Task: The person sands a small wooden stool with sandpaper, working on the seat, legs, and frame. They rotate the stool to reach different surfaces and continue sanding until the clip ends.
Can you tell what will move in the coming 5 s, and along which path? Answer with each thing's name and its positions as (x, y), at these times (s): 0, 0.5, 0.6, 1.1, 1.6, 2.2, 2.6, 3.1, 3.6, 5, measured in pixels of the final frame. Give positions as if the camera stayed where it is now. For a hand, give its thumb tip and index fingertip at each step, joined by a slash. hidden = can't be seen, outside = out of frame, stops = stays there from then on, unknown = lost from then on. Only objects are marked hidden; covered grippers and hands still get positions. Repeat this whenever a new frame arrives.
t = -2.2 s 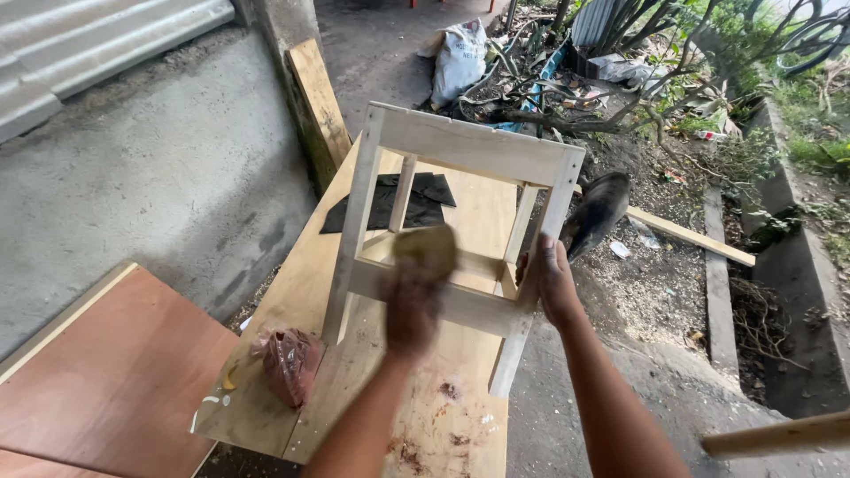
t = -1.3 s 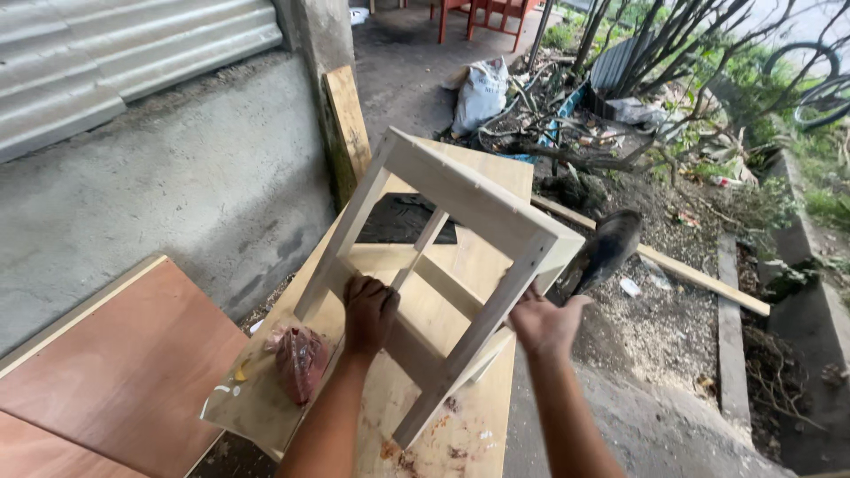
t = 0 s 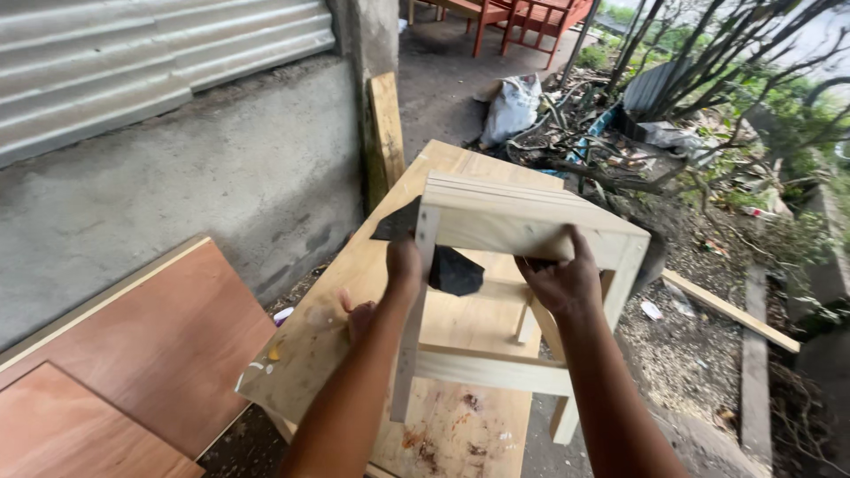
small wooden stool: (518, 285) (513, 279) (512, 277) (504, 268) (500, 271) (492, 279) (488, 275) (489, 270) (501, 261) (491, 259)
tan piece of sandpaper: hidden hidden hidden (415, 166) (426, 125) (446, 146) (414, 153) (416, 149) (426, 132) (421, 143)
left hand: (411, 227)/(427, 235) (413, 206)/(423, 210) (410, 197)/(420, 198) (422, 184)/(424, 190) (430, 162)/(428, 152) (483, 195)/(494, 170) (464, 189)/(469, 164) (461, 180)/(459, 158) (463, 158)/(456, 139) (469, 151)/(458, 142)
right hand: (579, 227)/(543, 237) (597, 238)/(607, 251) (594, 238)/(599, 250) (587, 234)/(593, 247) (583, 241)/(591, 259) (571, 256)/(586, 260) (563, 259)/(575, 261) (562, 252)/(578, 255) (574, 243)/(583, 240) (556, 224)/(603, 206)

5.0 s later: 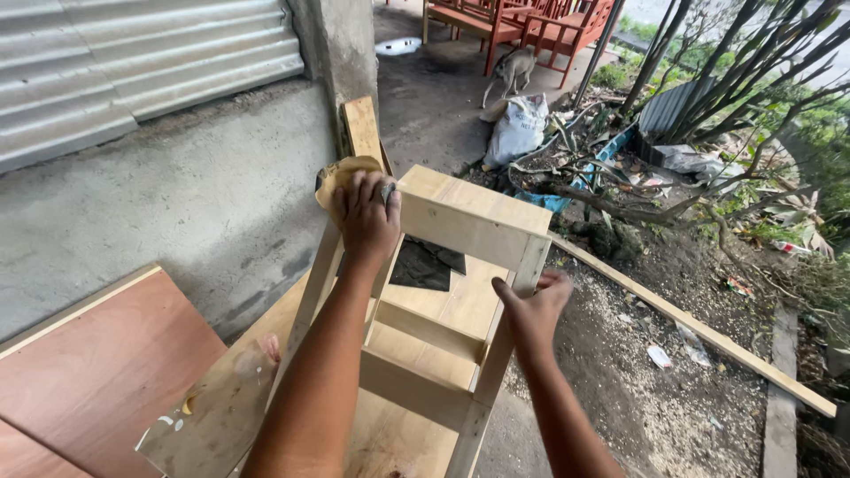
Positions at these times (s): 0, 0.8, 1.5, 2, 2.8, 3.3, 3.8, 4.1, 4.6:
small wooden stool: (422, 316) (416, 323) (407, 320) (401, 339) (400, 339) (402, 343) (401, 346) (401, 337) (402, 332)
tan piece of sandpaper: (348, 185) (351, 180) (455, 220) (419, 225) (492, 259) (334, 197) (314, 200) (441, 245) (437, 255)
left hand: (401, 194)/(394, 183) (409, 187)/(411, 179) (480, 227)/(471, 238) (447, 227)/(441, 245) (510, 269)/(502, 277) (385, 215)/(382, 205) (353, 218)/(361, 198) (463, 288)/(473, 251) (456, 294)/(463, 258)
right hand: (499, 279)/(551, 262) (505, 295)/(530, 246) (490, 310)/(522, 263) (495, 337)/(524, 286) (495, 337)/(533, 290) (492, 341)/(528, 294) (489, 344)/(525, 299) (496, 335)/(533, 289) (498, 325)/(536, 279)

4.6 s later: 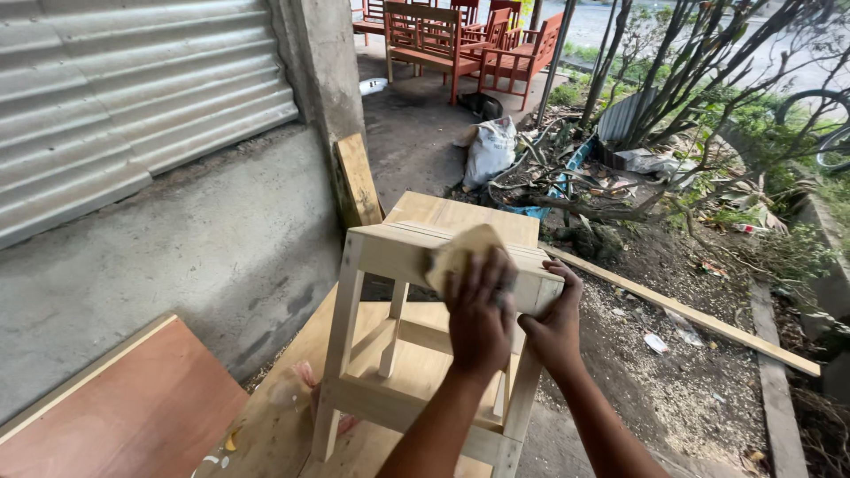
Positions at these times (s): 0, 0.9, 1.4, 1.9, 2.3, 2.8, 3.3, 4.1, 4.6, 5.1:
tan piece of sandpaper: (465, 258) (381, 243) (360, 254) (371, 246) (367, 243) (419, 242) (520, 268) (513, 320) (509, 362) (513, 325)
left hand: (487, 289)/(489, 257) (424, 259)/(420, 234) (411, 259)/(414, 245) (417, 258)/(420, 246) (413, 255)/(419, 241) (435, 275)/(446, 264) (553, 309)/(565, 281) (540, 361)/(557, 329) (539, 388)/(556, 358) (543, 364)/(559, 337)
right hand: (524, 316)/(552, 269) (522, 321)/(550, 274) (522, 325)/(550, 277) (522, 326)/(550, 277) (521, 323)/(550, 274) (521, 313)/(547, 270) (592, 282)/(547, 269) (598, 276)/(541, 269) stops

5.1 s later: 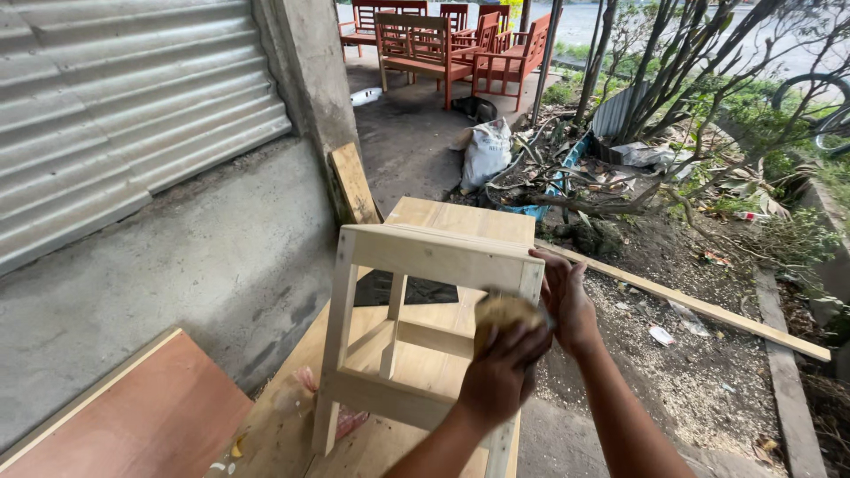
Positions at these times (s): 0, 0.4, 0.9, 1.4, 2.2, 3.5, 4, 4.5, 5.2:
tan piece of sandpaper: (506, 321) (508, 330) (372, 257) (426, 250) (329, 239) (350, 266) (383, 277) (348, 279) (406, 275)
left hand: (537, 357)/(551, 331) (546, 365)/(559, 337) (418, 276)/(412, 250) (437, 261)/(430, 240) (336, 245)/(344, 258) (399, 268)/(401, 267) (416, 276)/(419, 268) (410, 274)/(414, 268) (448, 276)/(448, 265)
right hand: (584, 264)/(538, 259) (586, 264)/(538, 256) (511, 294)/(536, 252) (515, 290)/(538, 245) (516, 303)/(539, 256) (513, 313)/(520, 272) (509, 316)/(514, 274) stops

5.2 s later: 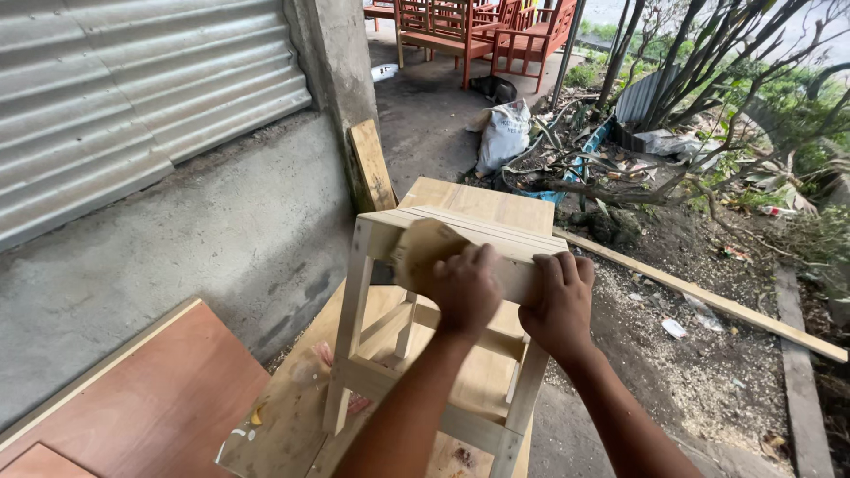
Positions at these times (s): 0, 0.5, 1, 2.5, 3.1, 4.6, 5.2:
tan piece of sandpaper: (428, 254) (387, 247) (354, 256) (343, 263) (370, 262) (388, 247) (335, 296)
left hand: (469, 256)/(471, 246) (442, 247)/(444, 236) (417, 247)/(419, 241) (383, 251)/(383, 247) (411, 255)/(414, 252) (438, 232)/(440, 232) (378, 294)/(380, 288)
right hand: (530, 301)/(538, 258) (530, 296)/(538, 252) (534, 291)/(541, 248) (533, 310)/(541, 265) (525, 315)/(532, 270) (534, 309)/(544, 263) (540, 322)/(554, 269)

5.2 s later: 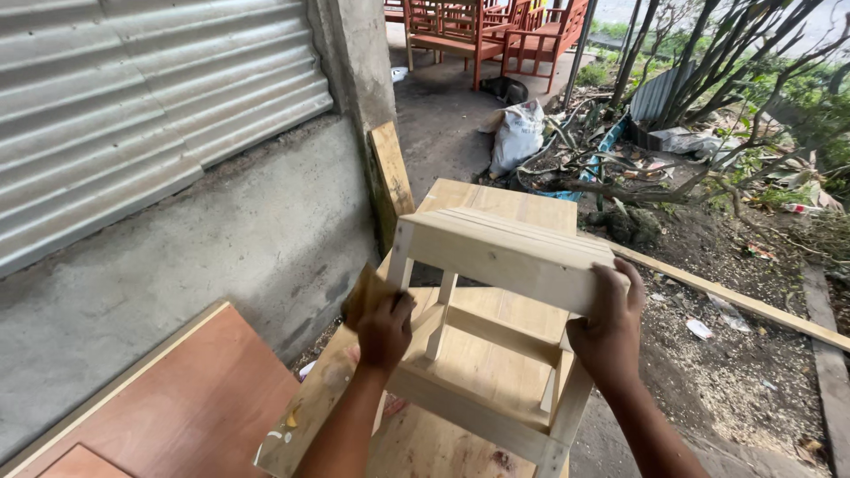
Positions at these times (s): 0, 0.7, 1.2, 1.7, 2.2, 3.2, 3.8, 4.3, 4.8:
tan piece of sandpaper: (369, 297) (380, 269) (373, 291) (376, 291) (368, 342) (430, 378) (497, 402) (477, 399) (461, 389)
left hand: (412, 296)/(413, 289) (417, 291)/(416, 289) (414, 302)/(415, 297) (408, 322)/(407, 315) (421, 349)/(417, 339) (500, 389)/(504, 384) (549, 406)/(541, 411) (476, 373)/(465, 395) (490, 383)/(480, 402)
right hand: (582, 323)/(599, 268) (573, 334)/(620, 283) (574, 332)/(624, 283) (575, 322)/(622, 275) (575, 327)/(628, 284) (572, 324)/(629, 288) (574, 325)/(628, 290) stops

